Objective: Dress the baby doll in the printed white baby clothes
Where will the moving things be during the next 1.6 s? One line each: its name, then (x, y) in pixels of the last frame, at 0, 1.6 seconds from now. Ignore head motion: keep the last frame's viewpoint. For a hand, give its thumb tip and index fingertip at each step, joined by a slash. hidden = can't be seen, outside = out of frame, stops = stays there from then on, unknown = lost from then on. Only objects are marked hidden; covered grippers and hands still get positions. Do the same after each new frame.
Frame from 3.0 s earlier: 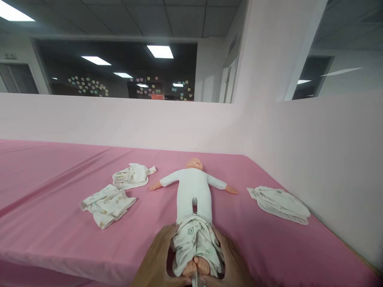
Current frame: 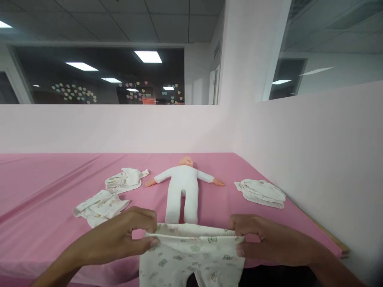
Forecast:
printed white baby pants: (191, 254) (202, 204)
left hand: (156, 240)/(145, 242) (178, 164)/(167, 177)
right hand: (238, 246)/(256, 243) (230, 166)/(245, 175)

